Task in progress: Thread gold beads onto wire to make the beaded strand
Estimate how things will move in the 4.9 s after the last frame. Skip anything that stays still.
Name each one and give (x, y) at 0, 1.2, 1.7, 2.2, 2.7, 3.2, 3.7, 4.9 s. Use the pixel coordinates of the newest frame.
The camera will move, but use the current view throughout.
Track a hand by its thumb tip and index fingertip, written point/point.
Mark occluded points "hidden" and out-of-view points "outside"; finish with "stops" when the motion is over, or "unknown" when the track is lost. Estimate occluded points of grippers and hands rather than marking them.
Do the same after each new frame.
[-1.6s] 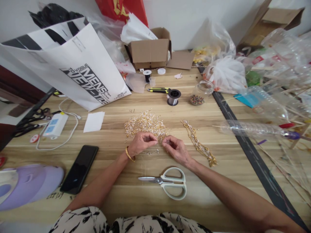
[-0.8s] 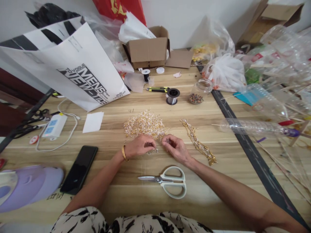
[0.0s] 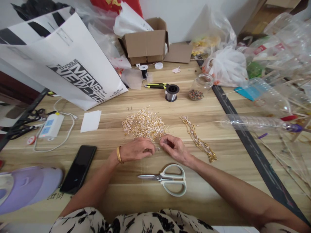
left hand: (152, 153)/(153, 157) (147, 151)/(150, 154) (147, 151)/(151, 154) (147, 151)/(151, 154) (149, 150)/(152, 153) (155, 144)/(156, 144) (155, 140)/(154, 138) (155, 138)/(155, 139)
right hand: (161, 144)/(162, 146) (159, 157)/(157, 157) (163, 152)/(161, 153) (165, 144)/(166, 145) (165, 141)/(166, 144) (158, 138)/(158, 136) (159, 138)/(158, 140) (159, 137)/(159, 139)

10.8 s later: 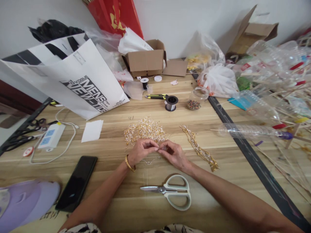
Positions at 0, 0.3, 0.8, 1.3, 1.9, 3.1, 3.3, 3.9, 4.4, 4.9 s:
left hand: (159, 150)/(159, 149) (159, 151)/(159, 150) (159, 150)/(157, 150) (158, 146)/(158, 149) (159, 147)/(157, 151) (159, 149)/(156, 153) (158, 149)/(156, 152) (154, 142)/(153, 145) (153, 150)/(152, 150) (153, 146)/(152, 149)
right hand: (159, 151)/(161, 151) (159, 152)/(160, 150) (158, 152)/(160, 152) (159, 151)/(160, 151) (160, 152)/(160, 152) (160, 152)/(160, 153) (160, 151)/(159, 153) (163, 145)/(163, 148) stops

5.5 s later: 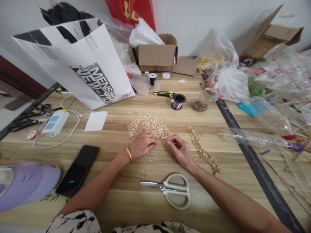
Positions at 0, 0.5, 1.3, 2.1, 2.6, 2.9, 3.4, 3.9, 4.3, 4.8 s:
left hand: (156, 144)/(156, 147) (153, 139)/(154, 141) (151, 145)/(150, 149) (152, 145)/(150, 148) (153, 145)/(151, 147) (156, 141)/(156, 143) (161, 140)/(161, 141) (163, 139)/(162, 141) (164, 139)/(164, 138) (159, 135)/(160, 137)
right hand: (168, 142)/(168, 143) (169, 141)/(169, 143) (169, 140)/(169, 142) (173, 136)/(172, 140) stops

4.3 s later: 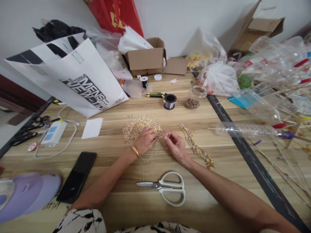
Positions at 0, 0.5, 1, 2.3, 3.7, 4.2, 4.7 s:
left hand: (158, 139)/(158, 139) (152, 136)/(154, 138) (151, 137)/(150, 138) (146, 138)/(148, 139) (137, 145)/(140, 148) (140, 144)/(141, 147) (141, 142)/(142, 145)

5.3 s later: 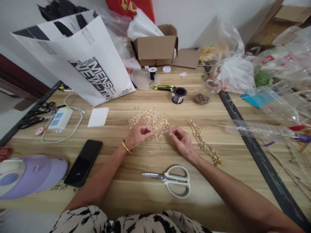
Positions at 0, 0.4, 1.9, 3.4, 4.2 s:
left hand: (154, 134)/(153, 135) (156, 135)/(155, 135) (148, 135)/(149, 137) (160, 149)/(159, 150) (154, 150)/(153, 153)
right hand: (169, 134)/(170, 136) (169, 134)/(169, 136) (166, 139)/(166, 141) stops

